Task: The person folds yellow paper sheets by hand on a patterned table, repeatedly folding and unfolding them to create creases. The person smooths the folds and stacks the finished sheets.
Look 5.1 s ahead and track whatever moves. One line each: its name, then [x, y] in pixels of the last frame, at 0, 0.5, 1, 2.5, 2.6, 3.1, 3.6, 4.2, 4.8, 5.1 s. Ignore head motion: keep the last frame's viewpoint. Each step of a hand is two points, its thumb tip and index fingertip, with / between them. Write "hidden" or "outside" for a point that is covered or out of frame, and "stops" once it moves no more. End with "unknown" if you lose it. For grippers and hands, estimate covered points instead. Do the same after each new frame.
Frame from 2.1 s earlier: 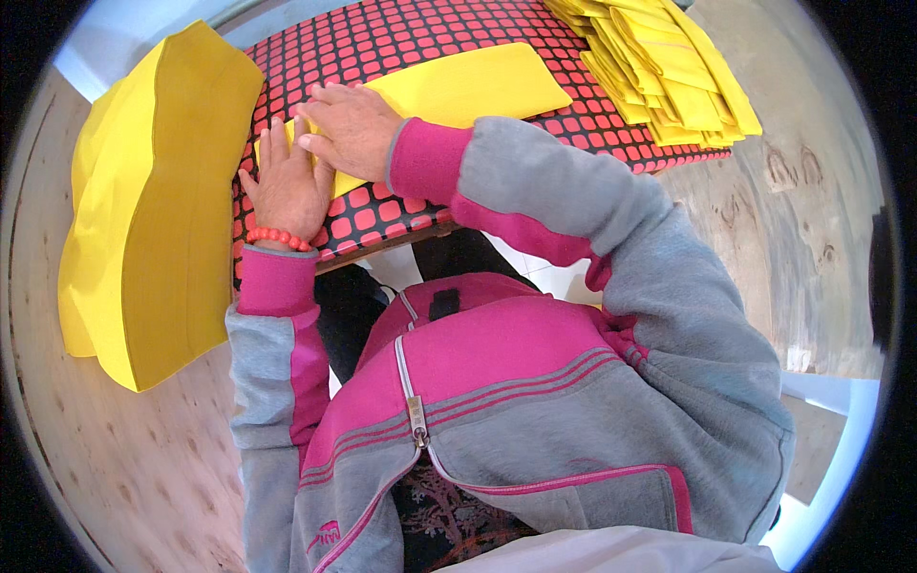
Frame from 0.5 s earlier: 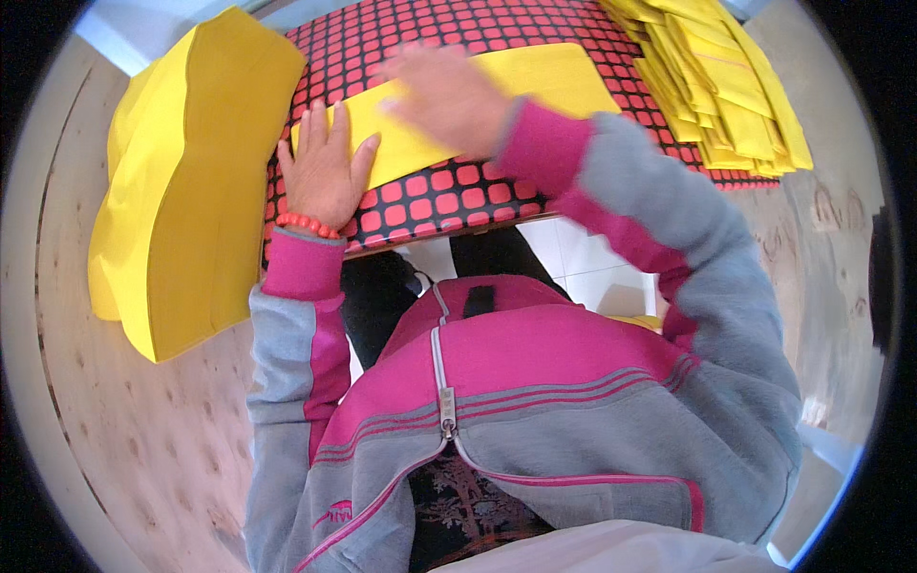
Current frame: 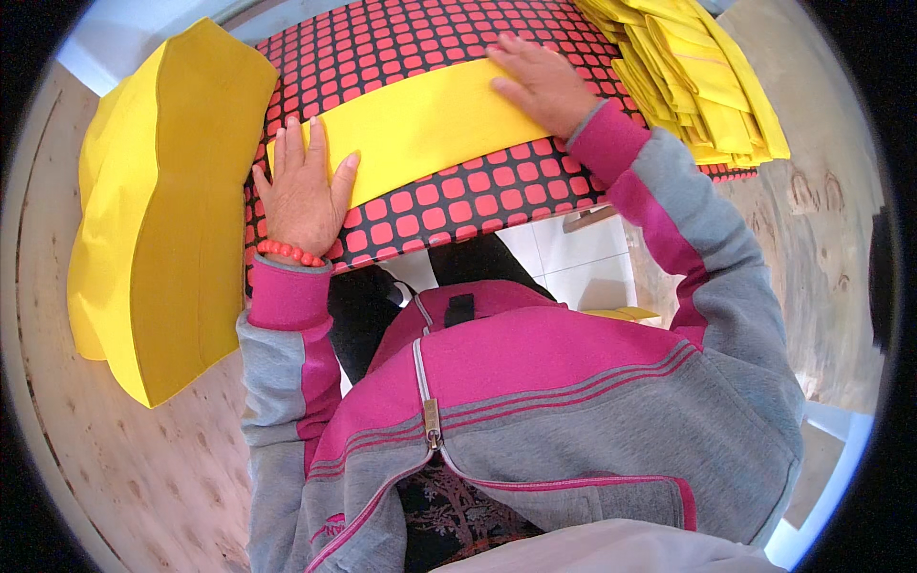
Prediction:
folded yellow paper strip: [423, 123] [431, 114] [442, 183] [410, 45] [410, 54] [448, 125] [469, 133] [502, 138] [593, 56] [728, 40]
left hand: [349, 160]/[309, 123] [348, 154]/[309, 117] [454, 256]/[490, 254] [390, 90]/[395, 73] [391, 91]/[398, 75] [428, 145]/[444, 139] [466, 153]/[472, 149] [514, 178]/[512, 177] [450, 174]/[469, 180] [436, 174]/[456, 179]
right hand: [493, 85]/[489, 49] [516, 62]/[518, 42] [560, 167]/[574, 157] outside outside [488, 61]/[442, 95] [569, 207]/[509, 194] [556, 211]/[543, 184] [652, 144]/[639, 128] [743, 100]/[729, 89]

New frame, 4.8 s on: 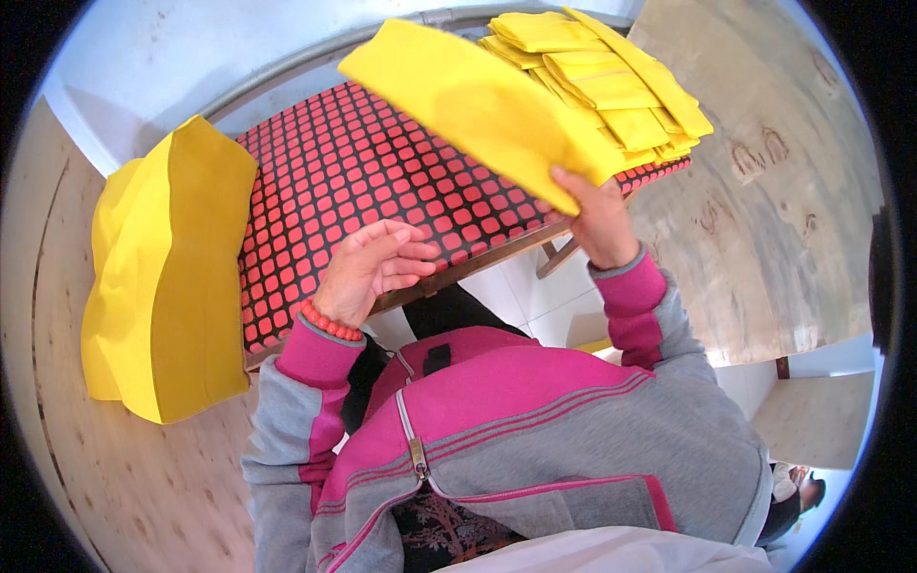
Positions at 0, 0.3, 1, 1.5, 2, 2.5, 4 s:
folded yellow paper strip: [484, 107] [606, 47] [611, 55] [636, 82] [572, 74] stops
left hand: [397, 229]/[415, 233] [388, 231]/[406, 234] [384, 235]/[402, 236] [383, 236]/[401, 239] [418, 330]/[428, 333] [329, 396]/[340, 395] [158, 465]/[154, 449]
right hand: [558, 164]/[547, 155] [642, 96]/[629, 92] [649, 89]/[631, 87] [663, 117]/[655, 122] [605, 219]/[604, 235] [380, 320]/[381, 313] [388, 371]/[382, 363]

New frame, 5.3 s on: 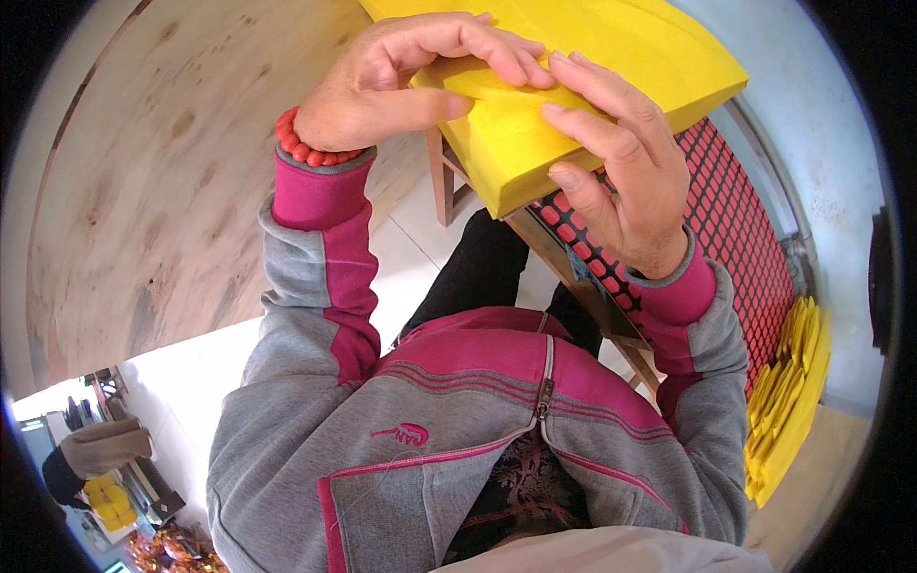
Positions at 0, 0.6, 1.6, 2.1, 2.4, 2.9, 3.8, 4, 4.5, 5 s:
left hand: [449, 109]/[505, 80] [501, 69]/[491, 49] [474, 64]/[468, 56] [480, 103]/[490, 90] [485, 71]/[462, 63] [463, 114]/[496, 101] [476, 103]/[486, 103] [480, 99]/[490, 98] [450, 66]/[466, 60] [470, 104]/[496, 95]
right hand: [546, 164]/[553, 112] [557, 147]/[563, 122] [556, 138]/[564, 115] [557, 132]/[576, 113] [557, 140]/[571, 120] [554, 140]/[565, 125] [556, 139]/[571, 123] [557, 136]/[587, 111] [555, 139]/[565, 116] [553, 136]/[568, 124]

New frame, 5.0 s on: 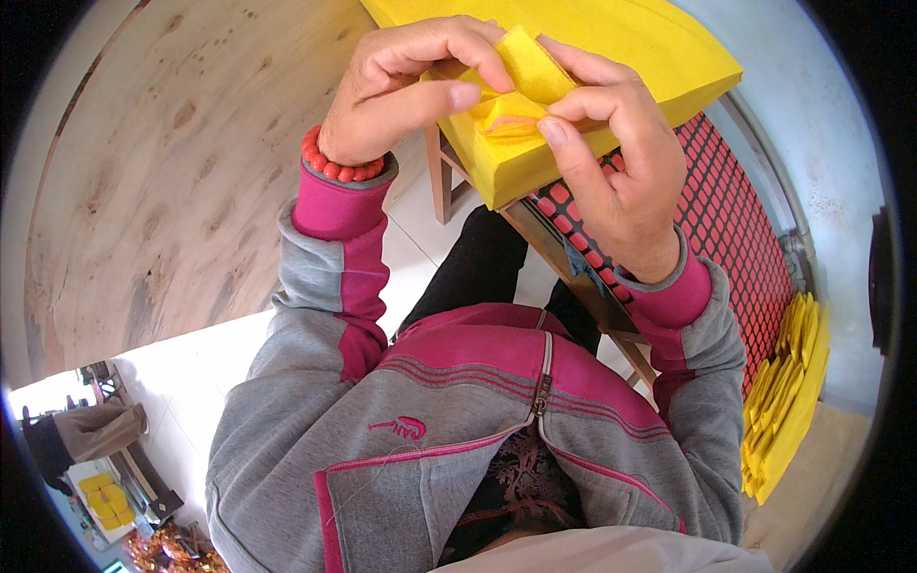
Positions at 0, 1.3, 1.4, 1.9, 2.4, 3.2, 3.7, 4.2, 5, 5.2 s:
stack of flat yellow paper sheets: [539, 66] [538, 78] [532, 128] [510, 169] [523, 128] [541, 58] stops
left hand: [465, 93]/[490, 84] [449, 79]/[483, 80] [452, 72]/[484, 74] [448, 58]/[477, 61] [455, 61]/[479, 63] [466, 74]/[506, 87] [476, 85]/[492, 83] [478, 71]/[489, 76] [482, 70]/[482, 81] [478, 64]/[480, 79]
right hand: [546, 123]/[561, 111] [556, 132]/[566, 105] [585, 156]/[605, 128] [570, 272]/[576, 256] [586, 255]/[605, 235] [565, 125]/[559, 97] [566, 116]/[571, 100] [561, 121]/[587, 100] [542, 127]/[581, 103] [539, 126]/[574, 99]

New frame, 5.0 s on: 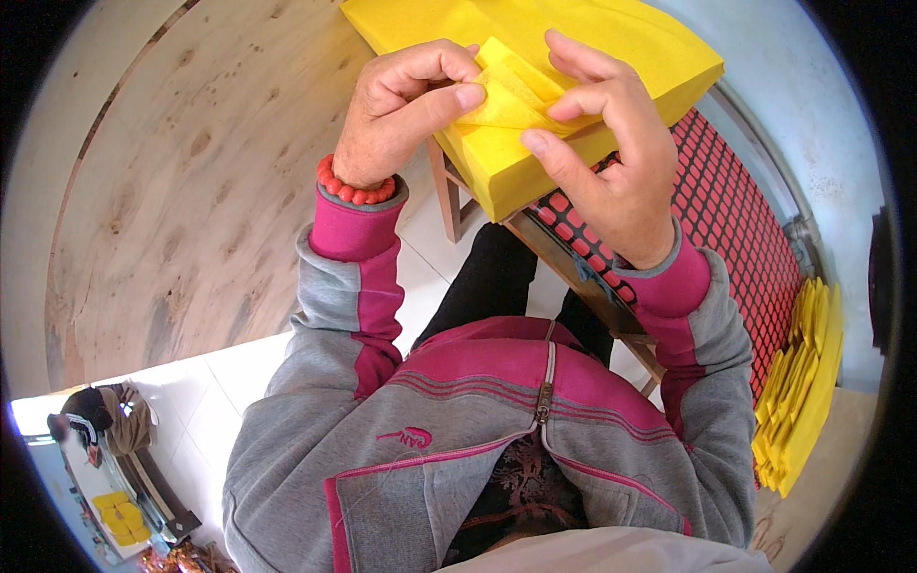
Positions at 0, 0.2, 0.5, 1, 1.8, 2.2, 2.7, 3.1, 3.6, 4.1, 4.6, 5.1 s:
left hand: [471, 91]/[472, 101] [467, 86]/[470, 100] [465, 86]/[472, 98] [464, 97]/[471, 101] [484, 108]/[480, 89] [456, 88]/[457, 78] [455, 126]/[474, 111] [457, 106]/[470, 101] [438, 86]/[443, 81] [456, 103]/[468, 93] [437, 103]/[451, 93] [449, 97]/[451, 84]
right hand: [530, 139]/[563, 113] [527, 138]/[556, 110] [542, 126]/[544, 112] [541, 121]/[546, 106] [544, 115]/[554, 97] [533, 144]/[531, 129] [529, 136]/[537, 119] [528, 139]/[547, 115] [529, 137]/[537, 122] [528, 133]/[543, 117] [529, 139]/[537, 124] [534, 135]/[542, 116]

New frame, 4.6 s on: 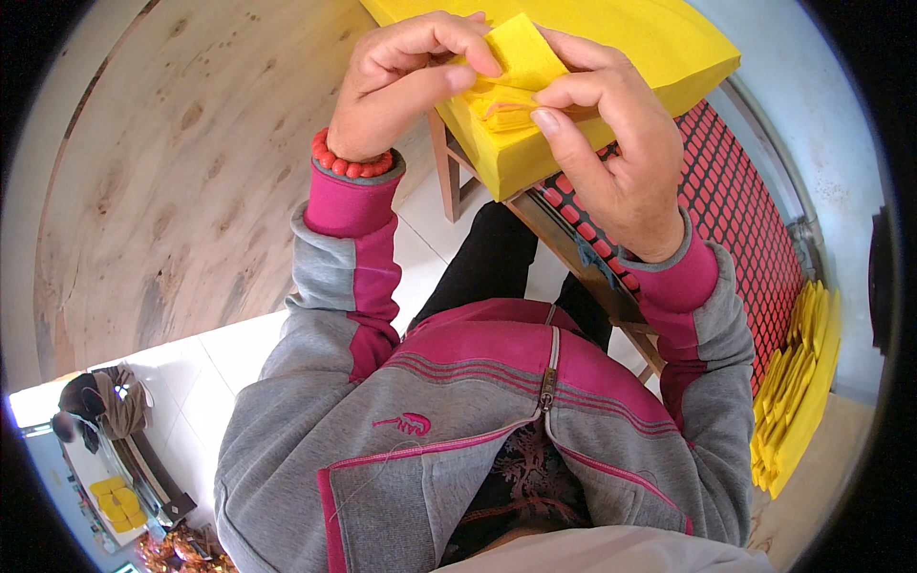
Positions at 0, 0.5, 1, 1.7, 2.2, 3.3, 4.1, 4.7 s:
stack of flat yellow paper sheets: [530, 54] [532, 55] [529, 54] [528, 54] [529, 52] [529, 53] [530, 57] [511, 140]
left hand: [443, 73]/[458, 64] [455, 68]/[458, 55] [433, 92]/[462, 76] [434, 83]/[462, 76] [466, 91]/[478, 81] [439, 86]/[469, 78] [459, 93]/[483, 84] [449, 61]/[471, 64]
right hand: [541, 113]/[551, 98] [546, 110]/[557, 90] [540, 115]/[551, 97] [542, 114]/[552, 96] [543, 115]/[552, 98] [536, 116]/[548, 97] [541, 112]/[556, 98] [544, 288]/[545, 275]

